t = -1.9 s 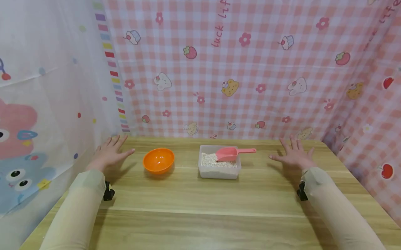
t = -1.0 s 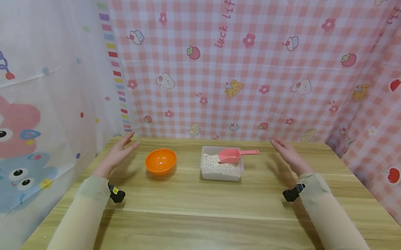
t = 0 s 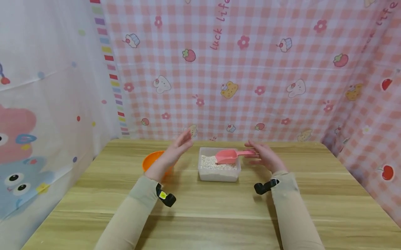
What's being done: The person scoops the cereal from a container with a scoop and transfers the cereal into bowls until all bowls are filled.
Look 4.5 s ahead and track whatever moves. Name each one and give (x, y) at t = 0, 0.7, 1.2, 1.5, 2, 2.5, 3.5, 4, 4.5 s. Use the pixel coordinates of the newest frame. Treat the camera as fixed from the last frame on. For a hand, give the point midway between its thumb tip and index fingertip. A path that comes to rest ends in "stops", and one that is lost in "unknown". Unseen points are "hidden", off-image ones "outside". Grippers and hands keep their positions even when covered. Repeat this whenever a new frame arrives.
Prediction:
pink plastic scoop: (230, 156) (230, 156) (230, 156) (230, 156) (232, 154) (227, 158) (218, 161) (221, 160) (224, 155)
left hand: (191, 135) (203, 151) (203, 156) stops
right hand: (244, 143) (245, 147) (244, 151) (244, 149) (245, 142) (238, 147) (229, 155) (234, 152) (238, 148)

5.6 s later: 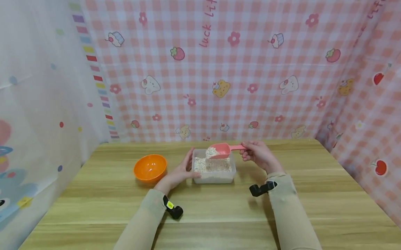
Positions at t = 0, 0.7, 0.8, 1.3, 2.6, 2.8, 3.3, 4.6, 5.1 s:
pink plastic scoop: (222, 150) (224, 148) (224, 148) (224, 149) (224, 150) (224, 149) (223, 145) (185, 144) (175, 146)
left hand: (197, 158) (191, 145) (185, 143) (148, 146) (146, 166) stops
right hand: (238, 143) (239, 142) (239, 142) (238, 142) (238, 143) (238, 143) (237, 140) (200, 135) (191, 136)

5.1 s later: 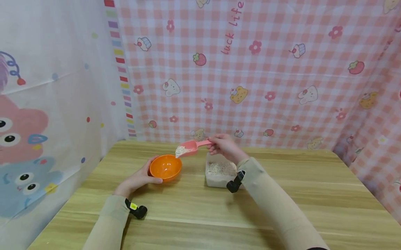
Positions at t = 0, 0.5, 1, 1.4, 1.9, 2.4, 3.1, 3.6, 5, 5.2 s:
pink plastic scoop: (190, 147) (183, 152) (180, 156) (179, 157) (177, 162) (179, 158) (217, 149) (232, 152) (238, 151) (238, 151)
left hand: (162, 165) (162, 165) (162, 166) (162, 166) (163, 166) (162, 165) (163, 166) (163, 167) (199, 143) (209, 149)
right hand: (206, 139) (198, 143) (194, 145) (190, 147) (184, 153) (190, 146) (233, 141) (247, 148) (253, 147) (255, 147)

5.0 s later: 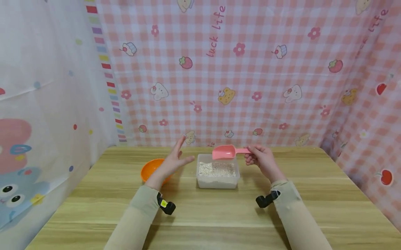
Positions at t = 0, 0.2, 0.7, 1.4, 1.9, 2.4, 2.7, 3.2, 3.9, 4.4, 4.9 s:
pink plastic scoop: (227, 151) (228, 152) (228, 153) (230, 154) (229, 153) (227, 157) (225, 158) (221, 160) (212, 163) stops
left hand: (189, 145) (198, 151) (204, 160) stops
right hand: (243, 146) (244, 147) (243, 147) (245, 147) (242, 142) (239, 145) (237, 147) (233, 150) (224, 154) stops

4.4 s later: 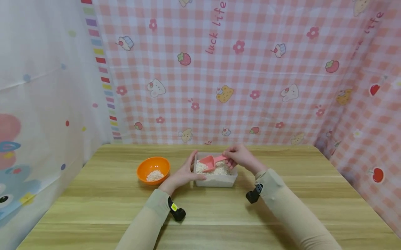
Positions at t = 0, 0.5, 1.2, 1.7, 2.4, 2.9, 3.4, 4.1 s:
pink plastic scoop: (209, 162) (210, 162) (215, 155) (220, 154) (222, 154) stops
left hand: (201, 160) (201, 160) (201, 160) (201, 160) (201, 161) (200, 153) (176, 146) (155, 156)
right hand: (220, 154) (222, 154) (230, 150) (234, 150) (235, 150) (236, 149) stops

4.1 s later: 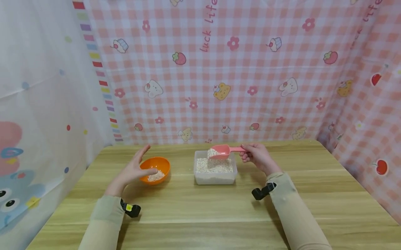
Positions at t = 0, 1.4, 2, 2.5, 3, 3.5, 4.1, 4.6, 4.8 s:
pink plastic scoop: (223, 151) (222, 153) (220, 149) (208, 145) (190, 145) (174, 148) (161, 156) (157, 161) (154, 163)
left hand: (155, 156) (150, 168) stops
right hand: (237, 146) (235, 147) (233, 144) (222, 139) (206, 138) (190, 139) (177, 146) (170, 150) (167, 151)

